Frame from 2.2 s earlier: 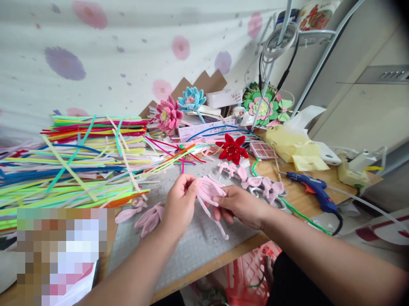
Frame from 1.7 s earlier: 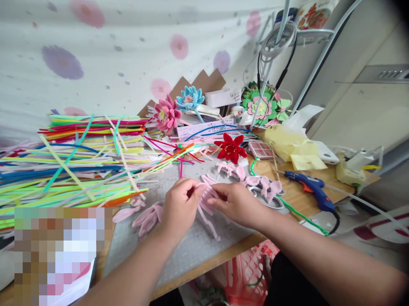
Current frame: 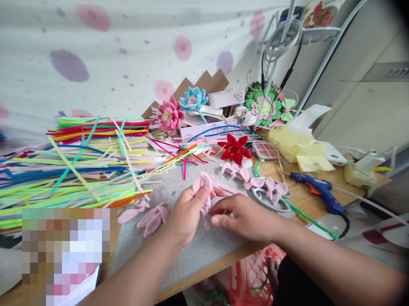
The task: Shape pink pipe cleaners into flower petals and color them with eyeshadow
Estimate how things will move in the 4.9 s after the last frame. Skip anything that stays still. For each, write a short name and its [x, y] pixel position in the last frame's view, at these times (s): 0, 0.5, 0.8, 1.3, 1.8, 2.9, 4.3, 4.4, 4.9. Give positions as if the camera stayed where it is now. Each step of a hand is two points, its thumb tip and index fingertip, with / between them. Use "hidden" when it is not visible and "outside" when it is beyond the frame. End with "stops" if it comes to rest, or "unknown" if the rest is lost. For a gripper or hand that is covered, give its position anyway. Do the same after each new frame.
pink pipe cleaner petal: [204, 189] [221, 196] [223, 193] [232, 207] [234, 203] [200, 172] [200, 171] [208, 174] [246, 227]
left hand: [211, 186]/[214, 196] [233, 207]/[232, 213] [230, 206]/[228, 220] [235, 221]/[232, 229] [232, 208]/[231, 218] [205, 183]/[211, 188] [204, 183]/[208, 187] [210, 185]/[214, 195] [239, 242]/[234, 260]
right hand: [211, 222]/[214, 225] [218, 183]/[219, 191] [220, 182]/[220, 181] [232, 217]/[219, 212] [231, 210]/[224, 209] [213, 189]/[213, 191] [213, 195]/[216, 206] [219, 190]/[219, 200] [231, 222]/[232, 228]

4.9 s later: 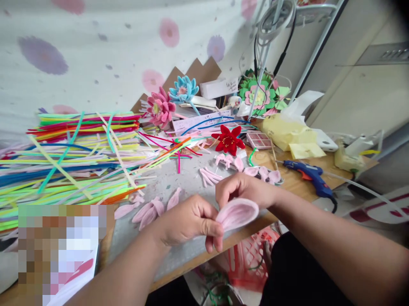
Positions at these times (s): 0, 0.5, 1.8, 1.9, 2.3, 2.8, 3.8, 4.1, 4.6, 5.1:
pink pipe cleaner petal: [236, 214] [210, 217] [228, 202] [242, 226] [218, 204] [208, 170] [209, 179] [207, 177] [198, 175] [196, 174]
right hand: [221, 211]/[223, 217] [210, 200]/[213, 203] [216, 218]/[216, 211] [220, 226]/[222, 228] [218, 202]/[224, 205] [207, 184]/[209, 189] [210, 195]/[208, 194] [206, 193]/[211, 190] [203, 189]/[209, 189] [206, 181]/[213, 192]

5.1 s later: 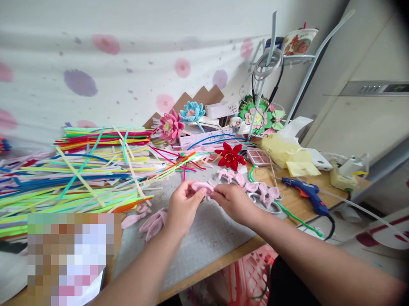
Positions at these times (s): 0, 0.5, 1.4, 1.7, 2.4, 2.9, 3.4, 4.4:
pink pipe cleaner petal: [203, 187] [205, 188] [199, 186] [196, 176] [202, 180] [201, 184] [208, 179] [214, 188]
left hand: [205, 187]/[204, 185] [199, 187]/[202, 188] [197, 183]/[197, 181] [206, 188]/[212, 190] [211, 193]/[213, 201] [204, 189]/[213, 197] [208, 192]/[213, 205] [211, 198]/[211, 208]
right hand: [211, 194]/[217, 204] [215, 184]/[216, 196] [213, 194]/[215, 202] [204, 194]/[207, 208] [206, 188]/[209, 195] [202, 190]/[208, 197] [209, 182]/[210, 189] [211, 186]/[210, 189]

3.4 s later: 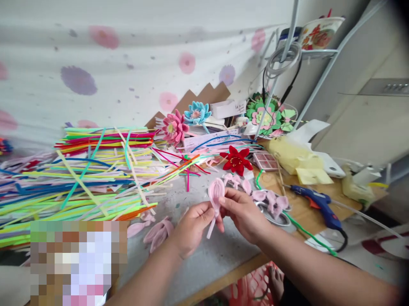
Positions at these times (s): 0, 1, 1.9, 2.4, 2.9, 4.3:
pink pipe cleaner petal: [216, 193] [222, 200] [199, 191] [197, 205] [203, 201] [226, 203]
left hand: [216, 207]/[221, 222] [218, 211]/[218, 221] [202, 198]/[203, 196] [202, 200]/[206, 195] [205, 199]/[207, 193] [222, 217]/[227, 229]
right hand: [218, 199]/[218, 205] [219, 199]/[217, 201] [199, 210]/[203, 222] [206, 221]/[209, 235] [213, 217]/[219, 230] [215, 208]/[219, 214]

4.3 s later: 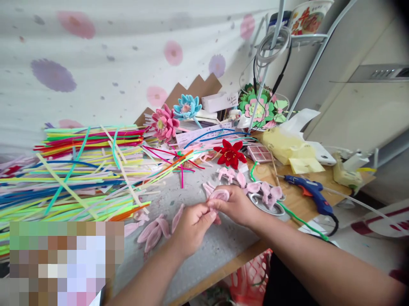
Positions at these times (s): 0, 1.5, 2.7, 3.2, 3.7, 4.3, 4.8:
pink pipe cleaner petal: [219, 197] [214, 205] [219, 203] [212, 195] [202, 189] [182, 187] [183, 188]
left hand: [215, 211]/[221, 223] [215, 212]/[218, 224] [220, 215]/[224, 229] [215, 206]/[220, 213] [203, 202]/[215, 205] [247, 304]/[228, 291] [241, 284]/[228, 282]
right hand: [207, 203]/[211, 209] [214, 194]/[222, 204] [217, 194]/[221, 212] [222, 185]/[220, 199] [202, 209]/[198, 208] [191, 187]/[194, 191] [208, 174]/[205, 174]

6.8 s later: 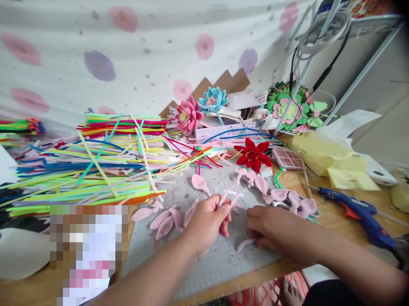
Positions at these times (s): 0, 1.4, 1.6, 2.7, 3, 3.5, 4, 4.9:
short pink pipe cleaner pieces: [228, 201] [286, 208] [252, 225] [257, 220] [258, 212] [244, 204] [248, 208] [253, 220]
single pink pipe cleaner piece: [247, 243] [228, 234] [228, 234] [228, 234] [228, 234] [228, 234] [228, 234] hidden
left hand: [233, 204]/[232, 211] [229, 197]/[234, 199] [227, 194]/[229, 195] [237, 212]/[239, 227] [232, 204]/[236, 213] [227, 202]/[225, 220] [229, 206]/[230, 219] [244, 219]/[237, 228]
right hand: [260, 244]/[258, 243] [270, 177]/[268, 182] [248, 194]/[250, 202] [246, 223]/[243, 220] [246, 217]/[236, 208] [242, 210]/[237, 207] [256, 221]/[251, 229] [248, 217]/[247, 225]

